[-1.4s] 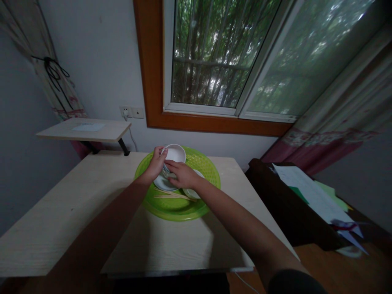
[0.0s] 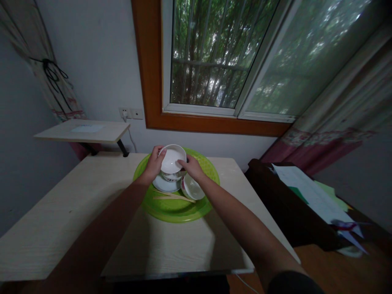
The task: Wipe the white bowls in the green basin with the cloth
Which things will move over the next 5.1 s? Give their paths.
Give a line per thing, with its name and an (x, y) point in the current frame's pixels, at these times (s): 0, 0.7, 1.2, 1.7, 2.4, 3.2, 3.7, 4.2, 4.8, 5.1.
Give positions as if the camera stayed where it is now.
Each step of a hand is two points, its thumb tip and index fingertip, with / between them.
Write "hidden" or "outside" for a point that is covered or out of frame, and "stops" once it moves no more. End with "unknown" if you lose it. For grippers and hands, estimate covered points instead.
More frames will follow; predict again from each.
left hand: (165, 150)/(165, 149) (168, 162)/(172, 149) (164, 160)/(169, 149) (163, 160)/(168, 151) (168, 160)/(172, 152) (162, 161)/(167, 153) (168, 158)/(171, 152) (163, 162)/(169, 151) (168, 162)/(169, 152) (165, 163)/(170, 153)
right hand: (179, 161)/(179, 159) (186, 159)/(183, 150) (185, 161)/(177, 148) (182, 161)/(177, 148) (183, 158)/(181, 152) (182, 160)/(174, 150) (187, 158)/(183, 153) (186, 160)/(179, 149) (188, 156)/(184, 153) (186, 160)/(178, 150)

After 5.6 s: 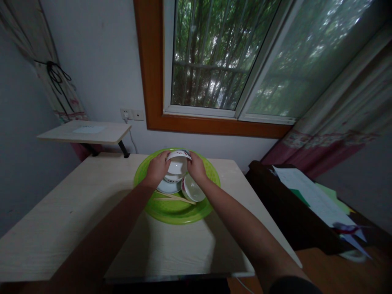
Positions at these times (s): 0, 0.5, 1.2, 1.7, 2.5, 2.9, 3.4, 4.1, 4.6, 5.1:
right hand: (189, 160)/(184, 153) (187, 162)/(182, 154) (188, 160)/(185, 155) (187, 164)/(181, 153) (187, 163)/(180, 152) (189, 157)/(185, 154) (183, 162)/(175, 153) (190, 160)/(184, 154) (187, 163)/(181, 153) (190, 160)/(185, 155)

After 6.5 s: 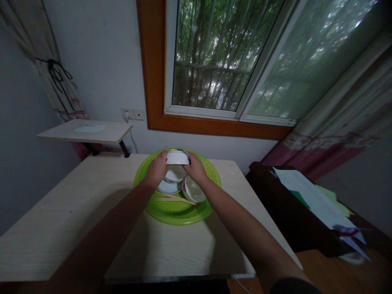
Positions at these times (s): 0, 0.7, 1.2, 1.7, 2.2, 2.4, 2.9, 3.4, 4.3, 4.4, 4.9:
grey cloth: (184, 151) (185, 151) (180, 152) (175, 153) (176, 152) (176, 152) (177, 152) (178, 151) stops

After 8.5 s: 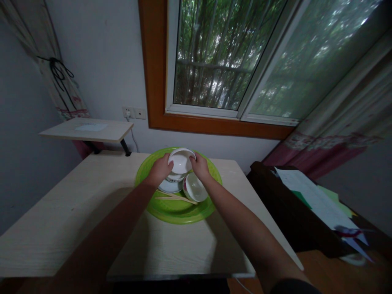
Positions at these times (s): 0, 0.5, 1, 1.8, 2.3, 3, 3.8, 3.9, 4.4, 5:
grey cloth: hidden (177, 152) (180, 152) (184, 152) (184, 151) (184, 151) (194, 157) (192, 154) (173, 160) (173, 161)
left hand: (171, 161)/(171, 155) (167, 162)/(171, 154) (170, 160)/(172, 152) (165, 162)/(171, 154) (170, 161)/(171, 154) (170, 162)/(175, 153) (172, 155)/(173, 152) stops
right hand: (191, 158)/(187, 155) (187, 162)/(179, 151) (191, 161)/(185, 152) (189, 162)/(183, 151) (191, 159)/(187, 155) (190, 162)/(183, 151) (188, 158)/(186, 155) (188, 155)/(187, 151) (180, 166)/(171, 158) (172, 175)/(167, 170)

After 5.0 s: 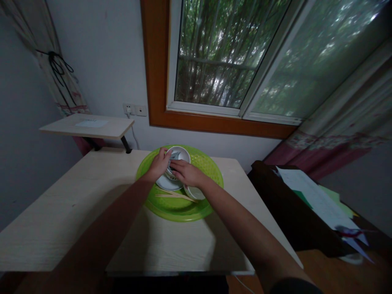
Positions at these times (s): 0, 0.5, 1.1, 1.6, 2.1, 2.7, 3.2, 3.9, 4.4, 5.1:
white bowl with red pattern: (178, 159) (176, 160) (176, 158) (178, 159) (175, 159) (174, 157) (175, 162) (177, 165) stops
grey cloth: (175, 158) (178, 155) (172, 165) (176, 157) (176, 159) (179, 160) (190, 155) hidden hidden hidden
left hand: (170, 152)/(170, 152) (170, 151)/(171, 153) (168, 150)/(169, 151) (171, 151)/(172, 155) (168, 150)/(168, 151) (165, 149)/(166, 152) (168, 152)/(167, 154) (168, 156)/(168, 159) (165, 158)/(164, 161) (164, 160)/(164, 160)
right hand: (173, 172)/(168, 167) (175, 167)/(177, 160) (171, 177)/(169, 172) (168, 183)/(170, 162) (170, 176)/(177, 166) (180, 162)/(184, 163) (197, 155)/(195, 148) (193, 167)/(191, 168) (189, 167)/(189, 171) (191, 172)/(185, 172)

